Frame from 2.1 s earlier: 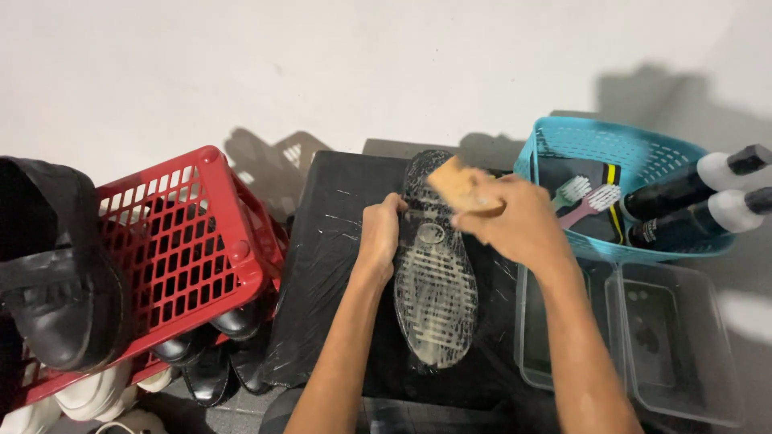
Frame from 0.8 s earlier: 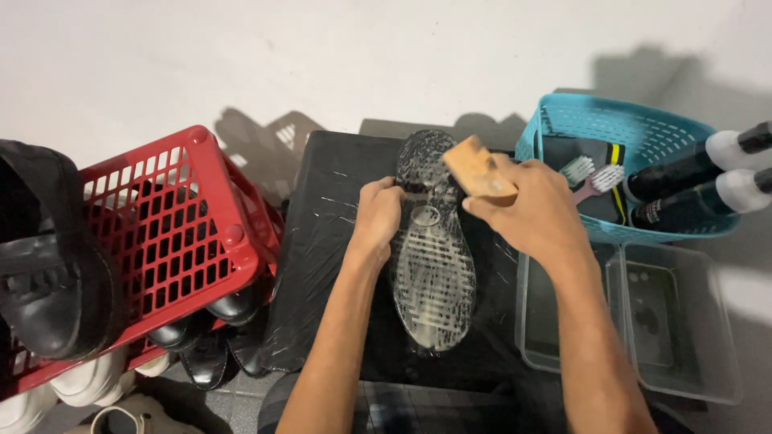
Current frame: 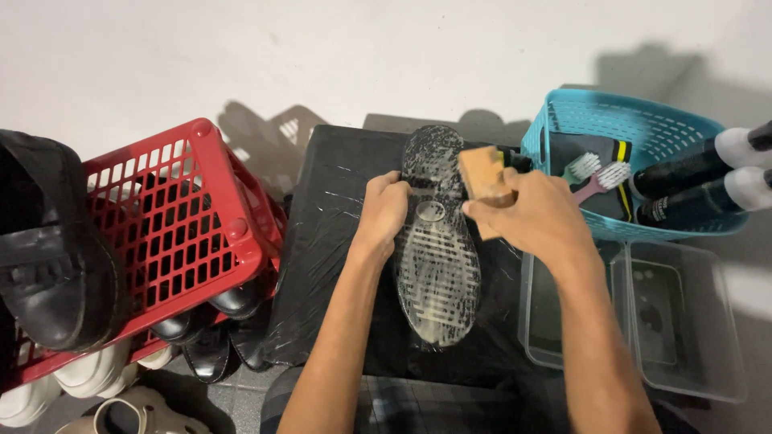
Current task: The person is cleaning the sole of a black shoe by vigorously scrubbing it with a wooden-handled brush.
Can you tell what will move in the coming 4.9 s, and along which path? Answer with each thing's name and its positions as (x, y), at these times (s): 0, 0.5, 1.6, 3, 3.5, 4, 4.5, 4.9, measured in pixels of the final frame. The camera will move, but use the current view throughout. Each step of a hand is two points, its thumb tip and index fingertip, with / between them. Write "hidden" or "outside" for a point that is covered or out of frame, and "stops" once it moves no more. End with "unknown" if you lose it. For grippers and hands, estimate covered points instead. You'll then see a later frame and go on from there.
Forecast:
wooden-handled scrub brush: (486, 183) (464, 193) (444, 189) (437, 179) (441, 177) (446, 183) (442, 183) (459, 154)
left hand: (410, 191)/(396, 174) (409, 189)/(396, 172) (372, 160)/(413, 172) (376, 152)/(409, 167) (377, 152)/(405, 168) (379, 154)/(415, 168) (375, 154)/(417, 171) (367, 155)/(414, 170)
right hand: (468, 207)/(507, 178) (451, 221)/(481, 203) (447, 217)/(444, 176) (436, 201)/(443, 155) (436, 200)/(446, 152) (446, 206)/(454, 159) (441, 211)/(448, 161) (453, 187)/(473, 152)

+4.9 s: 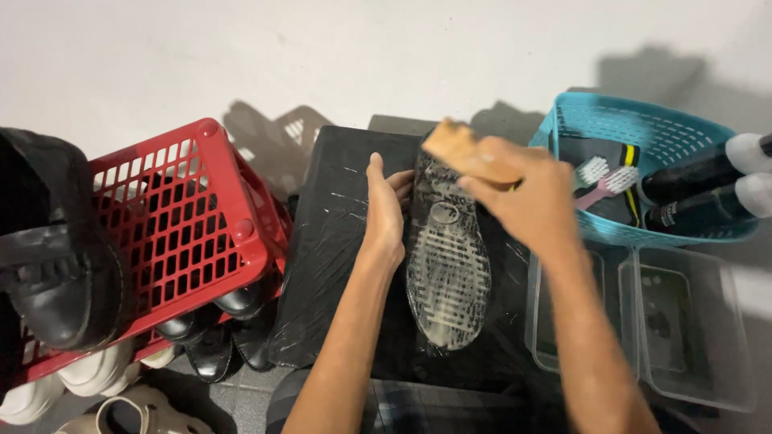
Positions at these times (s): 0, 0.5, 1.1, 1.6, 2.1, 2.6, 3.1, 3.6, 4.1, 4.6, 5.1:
wooden-handled scrub brush: (468, 154) (462, 175) (454, 177) (464, 153) (456, 140) (441, 133) (436, 154) (437, 127) (459, 118) (447, 116) (474, 129)
left hand: (376, 155)/(421, 171) (373, 157)/(417, 173) (374, 155)/(413, 172) (375, 155)/(417, 172) (432, 208)/(418, 192) (430, 205)/(425, 190) (431, 205)/(433, 195) (438, 203)/(419, 185) (435, 199)/(414, 184) (431, 197)/(416, 180) (424, 204)/(408, 187)
right hand: (461, 187)/(482, 152) (463, 198)/(475, 152) (454, 199)/(465, 161) (461, 171)/(476, 138) (451, 160)/(461, 136) (458, 165)/(457, 161) (437, 171)/(448, 168) (436, 162)/(465, 166) (435, 136)/(494, 145) (433, 131)/(466, 142) (447, 148)/(494, 155)

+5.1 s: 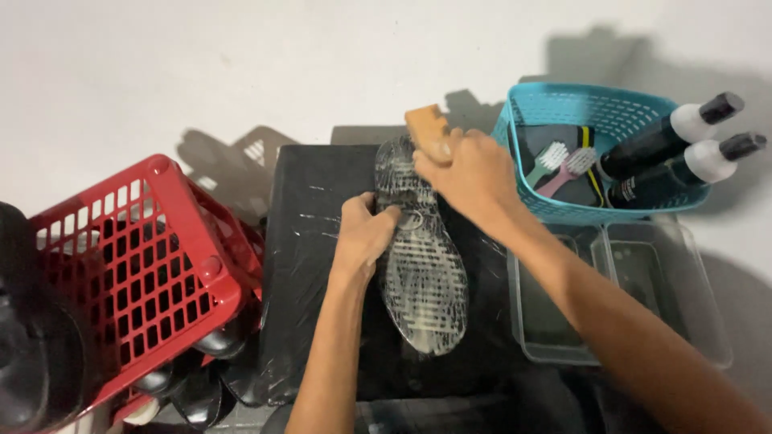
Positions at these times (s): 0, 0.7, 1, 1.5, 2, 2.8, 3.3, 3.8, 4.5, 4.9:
wooden-handled scrub brush: (434, 139) (436, 250) (453, 237) (430, 231) (419, 208) (431, 356) (455, 288) (437, 212) (404, 162) (426, 127)
left hand: (395, 218)/(378, 202) (402, 219)/(383, 195) (400, 209)/(385, 195) (359, 184)/(392, 188) (382, 206)/(395, 188) (388, 212)/(400, 183) (392, 206)/(400, 181) (391, 204)/(401, 179) stops
right hand: (411, 160)/(458, 162) (424, 285)/(450, 279) (449, 269)/(473, 258) (423, 256)/(437, 216) (423, 227)/(415, 177) (444, 373)/(434, 367) (457, 320)/(449, 297) (436, 234)/(429, 197) (404, 171)/(392, 157) (412, 137)/(417, 134)

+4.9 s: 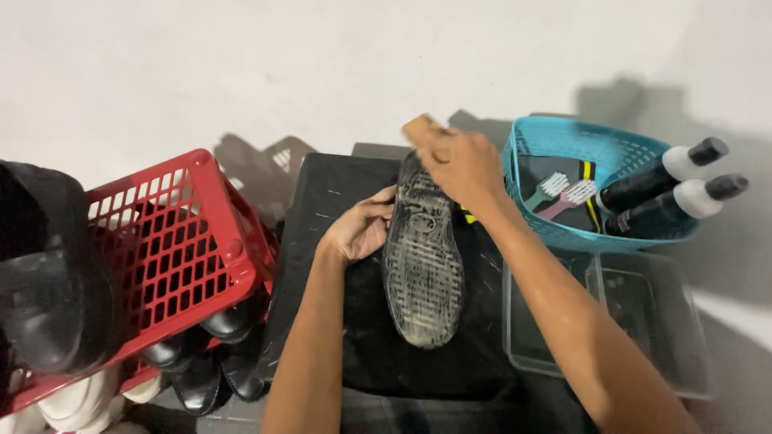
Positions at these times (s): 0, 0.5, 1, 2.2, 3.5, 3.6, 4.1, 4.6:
wooden-handled scrub brush: (433, 141) (418, 225) (426, 223) (433, 211) (464, 227) (457, 237) (428, 260) (413, 246)
right hand: (420, 148)/(425, 147) (415, 234)/(406, 222) (418, 247)/(417, 220) (431, 230)/(420, 200) (459, 248)/(455, 203) (453, 266)/(445, 217) (424, 285)/(409, 241) (419, 270)/(401, 234)

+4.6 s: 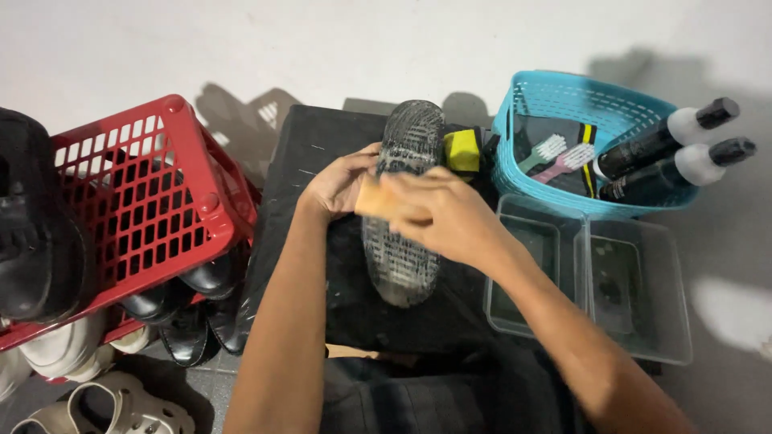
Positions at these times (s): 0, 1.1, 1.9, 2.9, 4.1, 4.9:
wooden-handled scrub brush: (393, 201) (409, 256) (413, 240) (412, 216) (410, 245) (413, 200)
right hand: (399, 226)/(381, 188) (420, 280)/(393, 228) (422, 268)/(442, 248) (415, 242)/(442, 228) (415, 271)/(398, 223) (416, 221)/(422, 189)

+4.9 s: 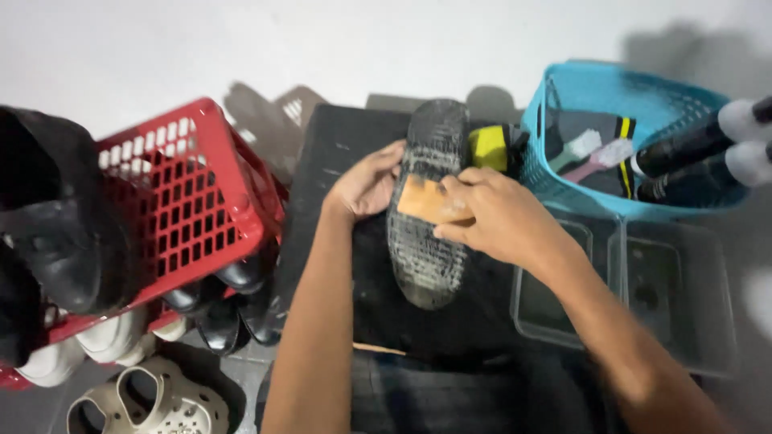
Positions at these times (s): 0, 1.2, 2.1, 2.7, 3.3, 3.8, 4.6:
wooden-handled scrub brush: (437, 203) (443, 223) (427, 218) (436, 209) (428, 213) (432, 223) (420, 205)
left hand: (408, 148)/(423, 138) (400, 158)/(400, 163) (399, 161)/(402, 161) (396, 162)/(403, 159) (399, 159)/(405, 157) (403, 158)/(402, 163) (399, 159)/(402, 167)
right hand: (440, 225)/(447, 191) (439, 251)/(455, 210) (423, 242)/(426, 207) (430, 237)/(439, 192) (421, 239)/(430, 195) (424, 248)/(434, 206) (418, 225)/(424, 185)

